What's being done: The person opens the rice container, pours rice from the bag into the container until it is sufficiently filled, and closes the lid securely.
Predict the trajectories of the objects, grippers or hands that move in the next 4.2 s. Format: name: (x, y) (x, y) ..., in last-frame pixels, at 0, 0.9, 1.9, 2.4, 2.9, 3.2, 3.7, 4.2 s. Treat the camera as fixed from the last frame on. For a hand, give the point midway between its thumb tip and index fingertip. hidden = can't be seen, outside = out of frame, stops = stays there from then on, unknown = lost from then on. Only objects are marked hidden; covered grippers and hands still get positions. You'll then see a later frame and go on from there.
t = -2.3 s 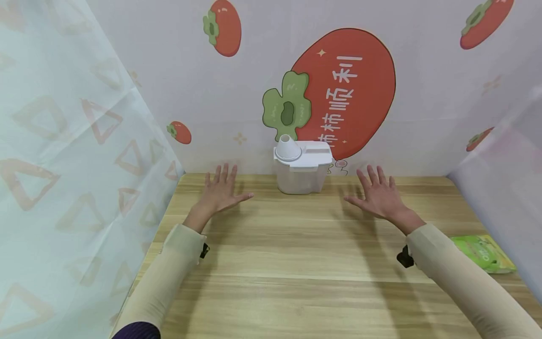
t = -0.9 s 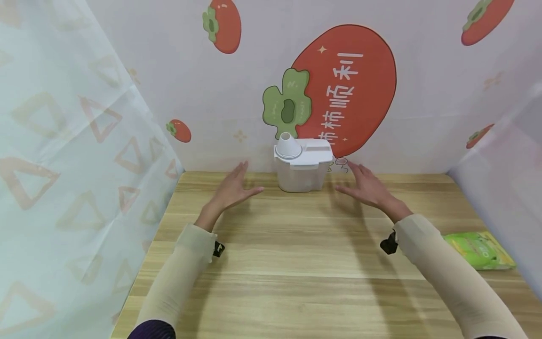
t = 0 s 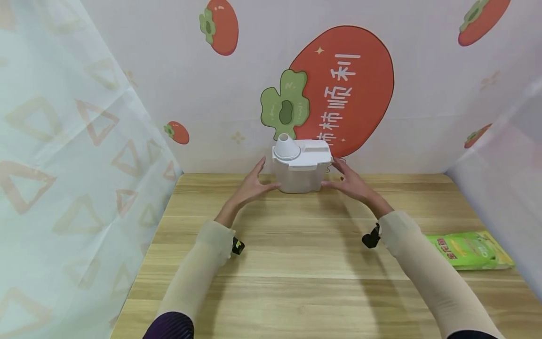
white plastic rice container with spouted lid: (301, 166) (301, 166) (300, 167) (298, 171) (294, 183) (293, 188) (292, 192) (291, 192)
left hand: (272, 170) (282, 159) (285, 156) (282, 161) (280, 175) (278, 182) (276, 186) (273, 185)
right hand: (327, 167) (321, 155) (317, 155) (314, 159) (313, 172) (311, 178) (310, 183) (312, 184)

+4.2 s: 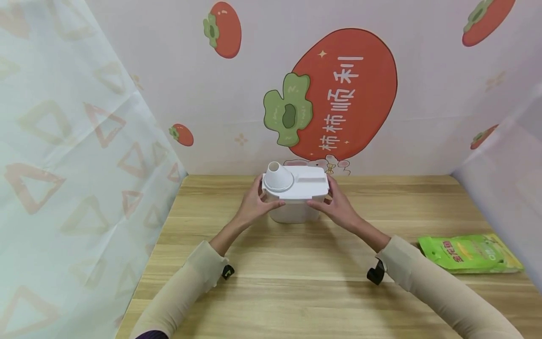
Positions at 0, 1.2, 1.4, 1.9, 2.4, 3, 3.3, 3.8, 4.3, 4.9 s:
right hand: (315, 186) (326, 185) (326, 185) (327, 184) (326, 184) (329, 183) (331, 182) (332, 181) (328, 172) (313, 173)

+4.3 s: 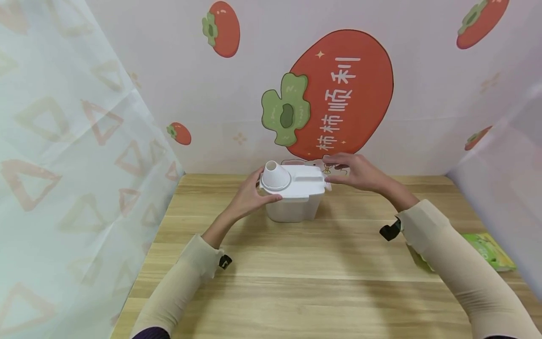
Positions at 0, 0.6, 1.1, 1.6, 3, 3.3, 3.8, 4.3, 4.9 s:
left hand: (275, 181) (274, 182) (273, 179) (273, 173) (286, 183) (286, 181) (285, 177) (282, 174) (281, 172)
right hand: (325, 172) (310, 173) (311, 175) (312, 177) (315, 185) (313, 187) (308, 190) (301, 192) (298, 195)

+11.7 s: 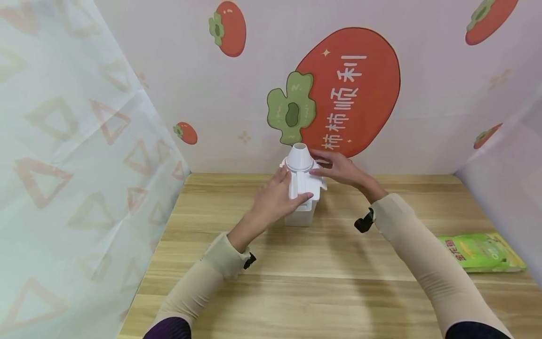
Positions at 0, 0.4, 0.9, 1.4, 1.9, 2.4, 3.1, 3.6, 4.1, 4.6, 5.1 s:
left hand: (301, 183) (300, 183) (299, 182) (292, 182) (287, 181) (288, 182) (288, 179) (286, 175) (286, 173) (285, 172) (285, 169)
right hand: (309, 162) (306, 162) (311, 164) (315, 165) (320, 166) (317, 164) (320, 165) (323, 169) (323, 174) stops

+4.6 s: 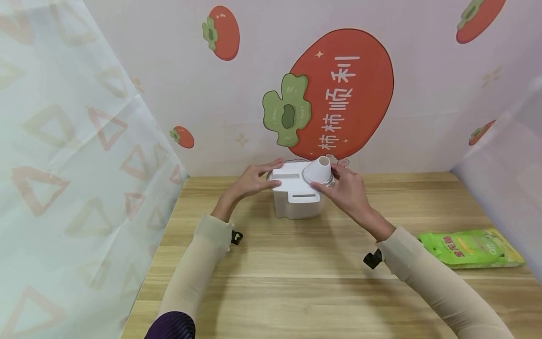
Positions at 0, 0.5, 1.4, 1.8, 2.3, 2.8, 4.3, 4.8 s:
left hand: (282, 173) (282, 170) (294, 180) stops
right hand: (320, 176) (323, 175) (332, 177) (331, 177) (330, 179) (330, 179) (335, 177) (326, 170)

